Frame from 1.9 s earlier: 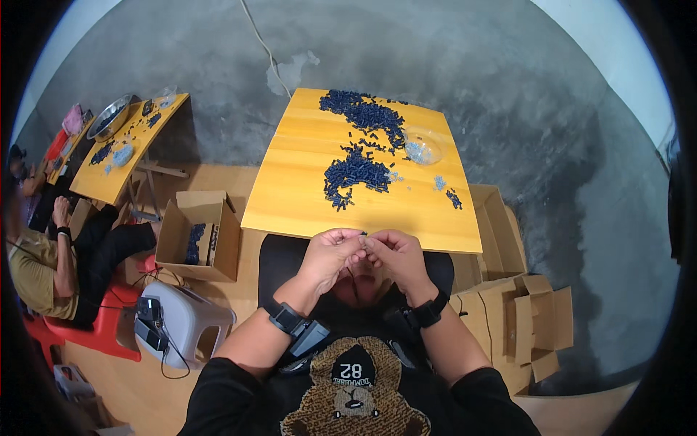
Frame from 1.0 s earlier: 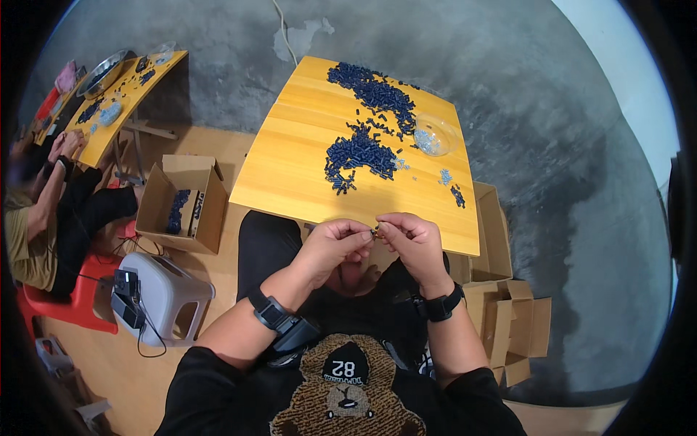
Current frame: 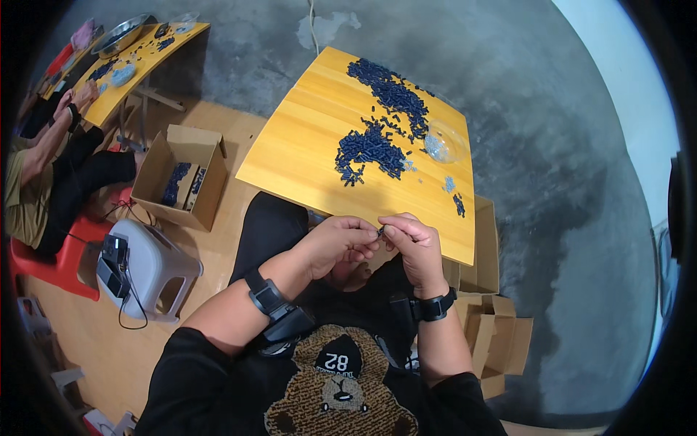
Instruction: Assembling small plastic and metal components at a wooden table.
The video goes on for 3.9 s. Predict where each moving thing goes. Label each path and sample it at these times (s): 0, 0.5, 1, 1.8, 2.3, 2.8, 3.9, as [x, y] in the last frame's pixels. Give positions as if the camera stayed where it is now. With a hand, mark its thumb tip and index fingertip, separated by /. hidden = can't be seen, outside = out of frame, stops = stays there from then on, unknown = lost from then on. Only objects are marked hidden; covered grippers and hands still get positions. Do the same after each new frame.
right hand: [387, 231]/[382, 221] [386, 232]/[379, 222] [389, 231]/[382, 223] [384, 230]/[377, 224] [383, 229]/[382, 229] [377, 230]/[376, 228] [372, 227]/[373, 227]

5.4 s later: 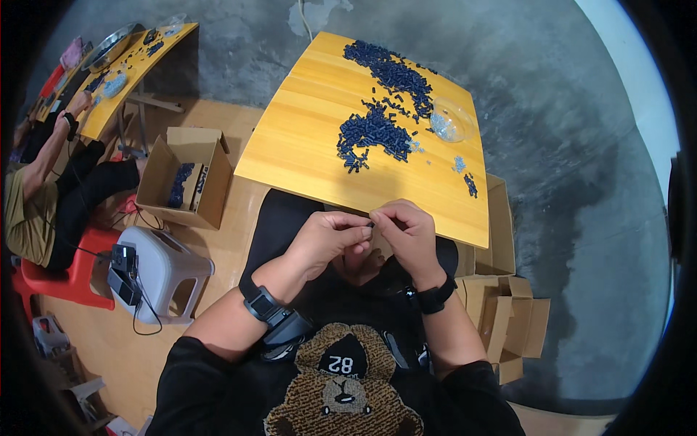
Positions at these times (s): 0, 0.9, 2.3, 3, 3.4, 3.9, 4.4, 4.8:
left hand: [368, 230]/[373, 228] [367, 228]/[373, 226] [371, 226]/[376, 224] [367, 223]/[373, 222] [357, 214]/[363, 215] [358, 213]/[369, 219] [367, 229]/[371, 231] [364, 226]/[368, 228]
right hand: [377, 218]/[378, 217] [384, 216]/[384, 214] [382, 218]/[383, 215] [375, 216]/[375, 217] [364, 232]/[368, 209] [371, 234]/[375, 214] [373, 240]/[375, 222] [368, 238]/[372, 219]

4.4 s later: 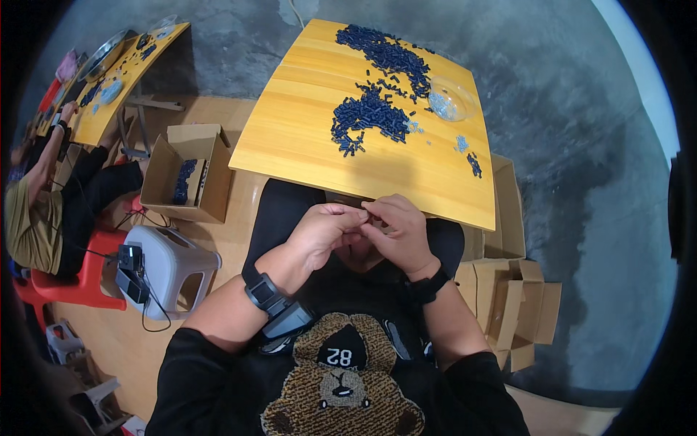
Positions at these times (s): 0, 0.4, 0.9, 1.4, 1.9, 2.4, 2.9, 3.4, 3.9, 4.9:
small dark blue plastic sleeve: [368, 216] [366, 212] [369, 206] [369, 209] [370, 206] [371, 210] [381, 207] [384, 212] [385, 222] hidden
left hand: [362, 212]/[367, 214] [362, 210]/[366, 212] [363, 202]/[372, 206] [366, 206]/[373, 210] [368, 203]/[374, 207] [370, 206]/[375, 210] [378, 202]/[383, 205] [377, 207]/[383, 211] [379, 216]/[381, 222] [150, 168]/[163, 171]
right hand: [369, 224]/[370, 205] [365, 222]/[369, 203] [371, 213]/[380, 208] [371, 216]/[380, 211] [372, 214]/[381, 209] [375, 214]/[383, 210] [378, 214]/[381, 202] [382, 216]/[384, 206] [381, 228]/[383, 216] [384, 216]/[385, 208]

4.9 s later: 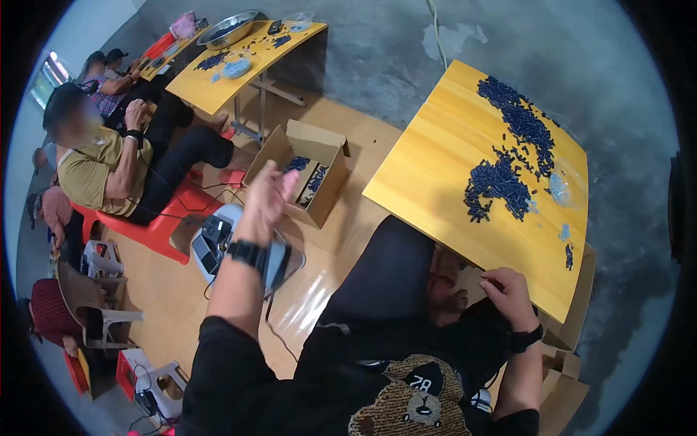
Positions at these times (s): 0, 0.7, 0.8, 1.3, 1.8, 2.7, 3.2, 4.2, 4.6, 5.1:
small dark blue plastic sleeve: hidden hidden hidden hidden hidden hidden [504, 221] [497, 245] [493, 258] [500, 268]
left hand: [273, 162]/[285, 170] [380, 169]/[386, 169] [418, 176]/[421, 173] [484, 228]/[473, 169] [487, 237]/[474, 172] unknown
right hand: [484, 285]/[487, 278] [481, 282]/[480, 277] [483, 283]/[481, 278] [514, 212]/[514, 210] [495, 187]/[501, 183] [495, 186]/[500, 185] [505, 224]/[509, 225] [492, 262]/[495, 257] [497, 270]/[499, 255] [500, 276]/[501, 260]

